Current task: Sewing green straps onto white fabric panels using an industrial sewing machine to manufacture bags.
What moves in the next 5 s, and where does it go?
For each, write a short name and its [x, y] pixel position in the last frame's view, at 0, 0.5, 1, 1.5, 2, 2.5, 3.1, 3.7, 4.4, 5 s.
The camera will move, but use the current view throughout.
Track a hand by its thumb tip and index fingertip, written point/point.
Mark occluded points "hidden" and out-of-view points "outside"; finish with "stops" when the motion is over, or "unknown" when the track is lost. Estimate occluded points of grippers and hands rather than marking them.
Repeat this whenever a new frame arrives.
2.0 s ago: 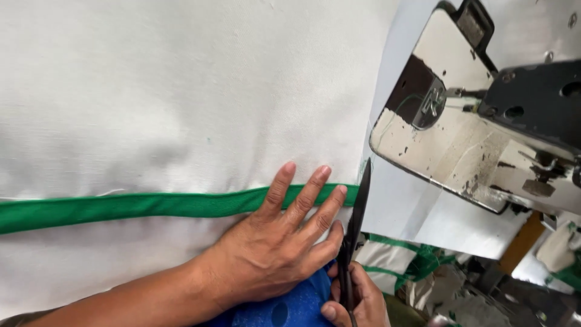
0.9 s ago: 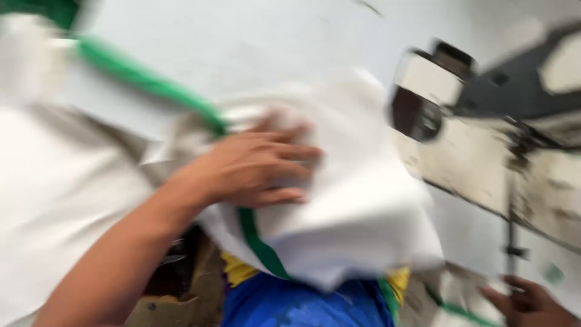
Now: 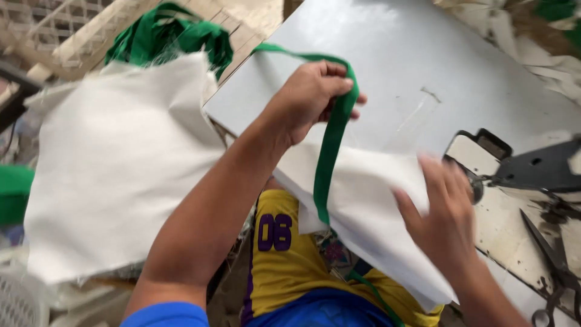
white fabric panel: [372, 209] [346, 167] [359, 156] [372, 156] [379, 158] stops
green strap: [347, 77] [263, 19] [404, 22] [387, 61] [409, 81] [379, 98] [386, 90] [383, 93] [395, 100] [402, 119]
left hand: [349, 79]/[353, 84] [254, 26]/[265, 26] [373, 10]/[378, 18] [398, 73]/[382, 46] [409, 54]/[394, 47] outside [377, 17]/[366, 32] outside [314, 66]/[320, 60] [397, 105]/[406, 90]
right hand: [387, 193]/[414, 162] [514, 31]/[516, 14] [387, 195]/[398, 170] [377, 137]/[398, 119] [394, 133]/[409, 117] [399, 127]/[409, 118] [405, 127]/[414, 118] [405, 137]/[412, 131] [403, 137]/[411, 127] [396, 150]/[411, 134]

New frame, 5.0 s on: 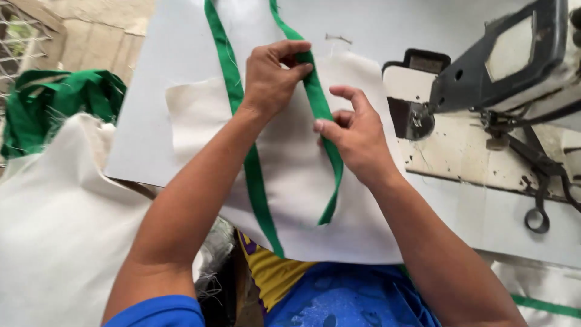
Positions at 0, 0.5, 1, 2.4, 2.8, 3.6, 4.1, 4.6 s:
white fabric panel: [289, 163] [289, 163] [280, 175] [339, 169] [361, 165] [370, 163] [383, 156] [389, 157]
green strap: [313, 86] [314, 116] [309, 110] [372, 143] [388, 152] [393, 155] [399, 154] [401, 157]
left hand: [305, 70]/[306, 49] [315, 74]/[296, 75] [318, 83]/[319, 65] [362, 172]/[378, 141] [391, 181]/[401, 150] [404, 156]/[422, 127] [404, 167]/[408, 132] [407, 163]/[411, 125]
right hand: [316, 128]/[328, 100] [340, 258]/[337, 275] [339, 252]/[331, 245] [442, 181]/[441, 175] [426, 157]/[444, 138] [443, 136]/[447, 137] [510, 140]/[509, 134] [436, 183]/[455, 153]

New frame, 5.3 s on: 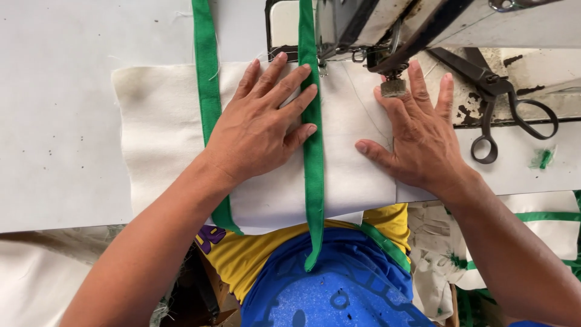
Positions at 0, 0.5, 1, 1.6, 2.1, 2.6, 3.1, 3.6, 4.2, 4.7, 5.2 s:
white fabric panel: [261, 145] [259, 143] [255, 143] [257, 140] [261, 144] [258, 146] [264, 171] [266, 182] [264, 167] [263, 169] [268, 167]
green strap: [311, 123] [315, 126] [316, 127] [316, 127] [316, 128] [316, 133] [318, 168] [320, 169] [322, 153] [314, 157] [322, 167]
left hand: [313, 127]/[314, 89] [316, 112]/[312, 69] [317, 112]/[312, 73] [317, 112]/[312, 71] [316, 111]/[313, 70] [314, 113]/[312, 75] [313, 277]/[304, 252] [319, 268]/[320, 251] [318, 247]/[320, 234] [315, 298]/[322, 299] [372, 115]/[332, 62]
right hand: [358, 146]/[379, 91] [359, 129]/[378, 74] [369, 117]/[386, 95] [367, 117]/[381, 82] [369, 115]/[382, 83] [367, 182]/[395, 204] [332, 268]/[325, 261] [327, 288]/[325, 273] [330, 273]/[324, 267] [335, 276]/[323, 274] [339, 281]/[329, 275]

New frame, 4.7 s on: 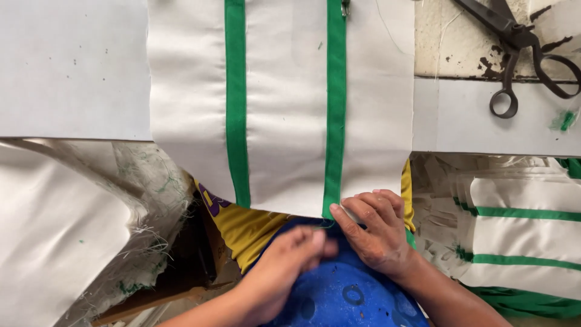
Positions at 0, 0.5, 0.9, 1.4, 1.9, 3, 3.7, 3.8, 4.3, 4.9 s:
white fabric panel: [283, 95] [288, 96] [287, 90] [289, 88] [288, 97] [287, 95] [286, 95] [285, 99] [286, 103] [297, 94]
green strap: [336, 86] [342, 100] [338, 104] [342, 108] [342, 104] [340, 97] stops
left hand: [323, 236]/[330, 242] [396, 53]/[360, 2] [395, 52]/outside [398, 46]/outside [374, 83]/[376, 23] [339, 85]/[343, 34] [337, 222]/[328, 223] [337, 222]/[326, 223] [338, 65]/[338, 23] [335, 66]/[336, 37]
right hand: [346, 212]/[334, 208] [350, 214]/[340, 209] [347, 223]/[335, 216] [351, 223]/[339, 215] [348, 218]/[344, 216] [350, 231]/[337, 222] [350, 230]/[341, 222] [347, 229]/[342, 222] [345, 238]/[334, 228] [345, 230]/[337, 216]

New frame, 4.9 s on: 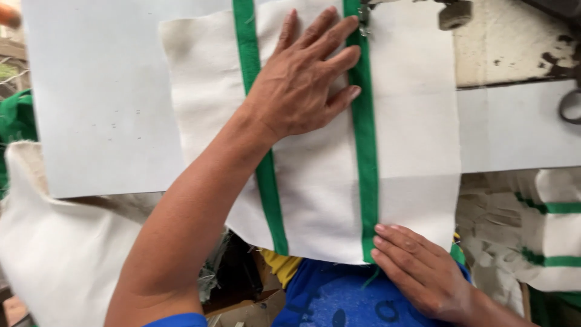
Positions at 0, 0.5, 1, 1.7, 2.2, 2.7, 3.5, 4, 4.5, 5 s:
white fabric panel: [318, 127] [311, 130] [311, 136] [309, 130] [308, 125] [308, 129] [308, 105] [308, 52] [294, 43] outside
green strap: [363, 123] [368, 131] [366, 137] [364, 128] [366, 124] [367, 129] [359, 107] [358, 49] [359, 35] outside
left hand: [356, 90]/[354, 59] [366, 137]/[363, 95] [366, 156]/[360, 104] [361, 268]/[352, 266] [362, 260]/[354, 262] [364, 263]/[357, 264] [362, 151]/[361, 87] [361, 81]/[354, 14] unknown
right hand: [383, 270]/[372, 253] [389, 267]/[377, 254] [384, 275]/[372, 260] [382, 268]/[372, 263] [385, 262]/[373, 260] [386, 270]/[374, 262] [383, 271]/[367, 254] [379, 193]/[367, 183] [377, 135]/[369, 132] [362, 143]/[367, 108]

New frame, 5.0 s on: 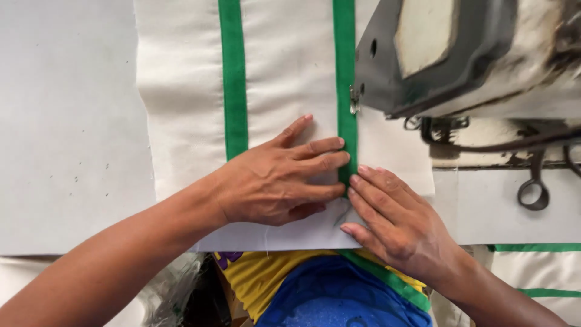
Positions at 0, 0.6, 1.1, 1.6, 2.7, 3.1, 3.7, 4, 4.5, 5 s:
black scissors: [542, 153] [542, 153] [542, 153] [542, 153] [542, 153] [542, 153] [564, 128] stops
white fabric panel: [286, 77] [274, 39] [276, 32] [278, 21] [211, 161] [209, 162] [350, 226] [387, 200] [395, 187] [395, 182]
green strap: [345, 68] [346, 31] [348, 24] [349, 17] [186, 111] [179, 108] [298, 220] [338, 208] [349, 196] [350, 176]
left hand: [326, 204]/[336, 190] [323, 127]/[333, 107] [323, 119]/[339, 103] [326, 107]/[337, 101] [326, 144]/[342, 111] [316, 131]/[323, 101] [325, 186]/[342, 153] [350, 187]/[344, 153] [357, 179]/[346, 142] [358, 230]/[349, 186]
right hand: [342, 224]/[349, 191] [354, 170]/[356, 119] [374, 142]/[378, 131] [380, 139]/[382, 128] [331, 243]/[334, 205] [328, 224]/[336, 195] [563, 151]/outside [421, 195]/[431, 159] [426, 179]/[436, 141] [380, 247]/[379, 212]

